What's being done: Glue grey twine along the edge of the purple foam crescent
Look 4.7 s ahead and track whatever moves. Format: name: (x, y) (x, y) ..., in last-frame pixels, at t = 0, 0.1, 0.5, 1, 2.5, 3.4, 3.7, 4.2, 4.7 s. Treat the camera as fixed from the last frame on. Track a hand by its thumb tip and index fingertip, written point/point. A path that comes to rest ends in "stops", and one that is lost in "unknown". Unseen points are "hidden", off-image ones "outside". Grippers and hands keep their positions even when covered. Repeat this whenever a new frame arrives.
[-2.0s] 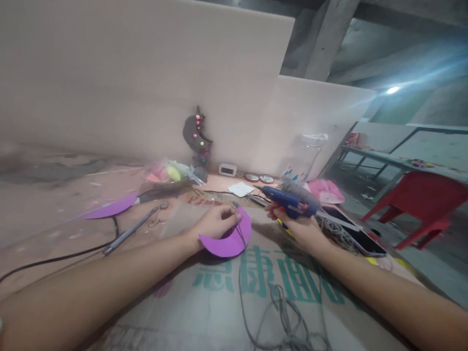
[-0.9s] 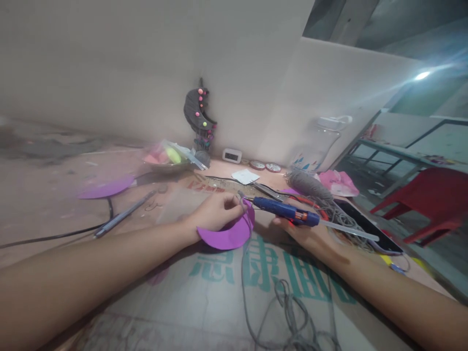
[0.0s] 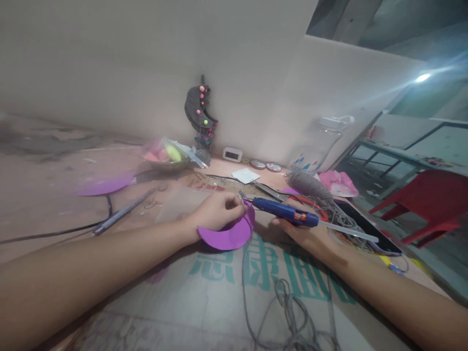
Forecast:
blue hot glue gun: (286, 212) (286, 212) (286, 212) (285, 212) (286, 209) (287, 212) (286, 211) (286, 209) (288, 199)
right hand: (272, 217)/(282, 219) (272, 219)/(282, 220) (272, 218)/(284, 221) (270, 218)/(283, 221) (272, 215)/(281, 218) (273, 217)/(285, 220) (273, 217)/(284, 219) (274, 215)/(283, 219) (276, 206)/(282, 211)

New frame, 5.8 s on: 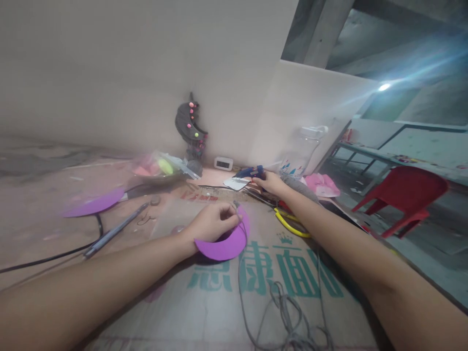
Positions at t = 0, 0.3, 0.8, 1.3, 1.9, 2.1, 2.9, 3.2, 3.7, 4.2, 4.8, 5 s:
purple foam crescent: (230, 248) (229, 247) (232, 244) (235, 243) (239, 248) (239, 250) (231, 247) (234, 255) (233, 256) (232, 257) (227, 256) (228, 256)
grey twine: (282, 310) (281, 311) (284, 313) (283, 314) (283, 299) stops
left hand: (242, 217)/(236, 224) (242, 217)/(236, 224) (239, 209)/(233, 216) (239, 210)/(233, 220) (246, 223)/(231, 233) (246, 224)/(231, 235) (249, 222)/(238, 228) (249, 231)/(241, 237) stops
right hand: (254, 180)/(257, 178) (257, 191)/(255, 186) (244, 237)/(237, 214) (245, 235)/(236, 216) (260, 206)/(256, 202) (258, 206)/(253, 196) (247, 218)/(250, 225) (253, 209)/(254, 213) (246, 223)/(240, 205) (247, 221)/(250, 225) (250, 214)/(253, 218) (251, 213)/(253, 217)

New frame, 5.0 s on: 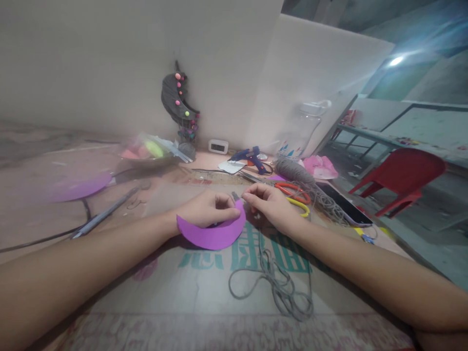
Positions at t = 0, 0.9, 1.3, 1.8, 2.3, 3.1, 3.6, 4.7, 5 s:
purple foam crescent: (220, 237) (220, 235) (221, 238) (221, 239) (222, 240) (222, 243) (227, 247) (229, 245) (233, 248)
left hand: (242, 213)/(231, 221) (240, 210)/(231, 216) (241, 215)/(233, 222) (242, 216)/(233, 221) (242, 216)/(234, 222) (236, 194)/(231, 202) (238, 199)/(232, 209) stops
right hand: (243, 195)/(246, 199) (248, 192)/(253, 195) (244, 199)/(238, 189) (243, 198)/(246, 200) (243, 196)/(241, 199) (237, 207)/(243, 213) (240, 201)/(244, 205) (239, 201)/(242, 207) (239, 202)/(243, 209)

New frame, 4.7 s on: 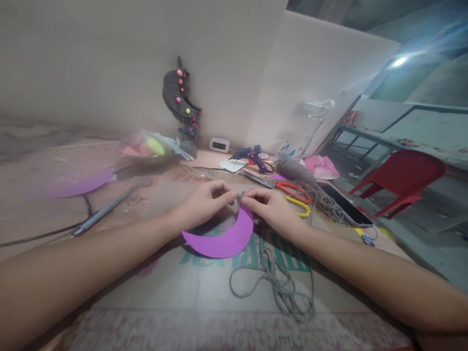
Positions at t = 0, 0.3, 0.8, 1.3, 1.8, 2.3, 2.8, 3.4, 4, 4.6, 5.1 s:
left hand: (239, 194)/(234, 203) (240, 197)/(234, 205) (238, 193)/(231, 203) (237, 188)/(229, 199) (237, 190)/(229, 200) (237, 190)/(229, 201) (238, 193)/(231, 203) (238, 193)/(233, 201) (239, 197)/(239, 195) stops
right hand: (241, 200)/(243, 206) (241, 200)/(245, 208) (246, 192)/(247, 209) (252, 186)/(253, 190) (252, 188)/(252, 188) (249, 190)/(249, 191) (246, 195)/(243, 189) (240, 202)/(241, 201) (240, 202)/(244, 210) (245, 194)/(248, 202) (246, 192)/(242, 192)

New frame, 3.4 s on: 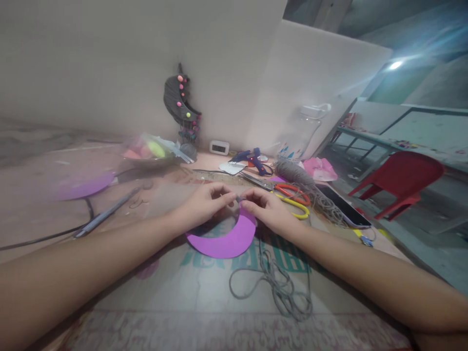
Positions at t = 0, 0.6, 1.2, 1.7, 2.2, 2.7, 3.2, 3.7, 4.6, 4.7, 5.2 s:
purple foam crescent: (235, 243) (234, 245) (235, 244) (235, 243) (231, 222) (244, 193) (240, 192) (241, 189) (252, 207) (253, 208) (250, 199)
blue hot glue gun: (248, 156) (248, 156) (248, 156) (248, 156) (248, 156) (248, 156) (248, 156) (248, 156) (249, 157) (248, 157) (273, 147)
left hand: (238, 195)/(232, 203) (238, 199)/(239, 197) (237, 198)/(236, 198) (237, 198)/(237, 198) (227, 183)/(226, 181) (240, 197)/(241, 192) (231, 186)/(230, 197) (231, 184)/(229, 192) (232, 193)/(228, 202) stops
right hand: (239, 204)/(240, 203) (239, 204)/(244, 212) (244, 196)/(247, 204) (245, 194)/(241, 194) (240, 205)/(245, 211) (250, 201)/(252, 199) (245, 202)/(249, 204) (258, 180)/(264, 181) (251, 170)/(253, 161) (250, 169)/(253, 162) (267, 156)/(271, 167)

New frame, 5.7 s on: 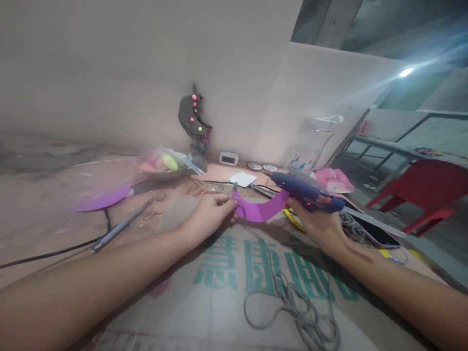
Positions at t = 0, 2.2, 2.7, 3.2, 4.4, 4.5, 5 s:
blue hot glue gun: (304, 191) (280, 210) (280, 210) (281, 210) (281, 207) (286, 203) (285, 159)
left hand: (240, 202)/(238, 213) (243, 211)/(240, 224) (244, 211)/(240, 224) (243, 210)/(240, 225) (245, 208)/(241, 223) (245, 207)/(240, 222) (245, 206)/(241, 216)
right hand: (288, 198)/(291, 196) (268, 217)/(283, 221) (270, 217)/(282, 220) (270, 215)/(284, 220) (272, 212)/(280, 215) (275, 208)/(283, 216) (280, 165)/(278, 173)

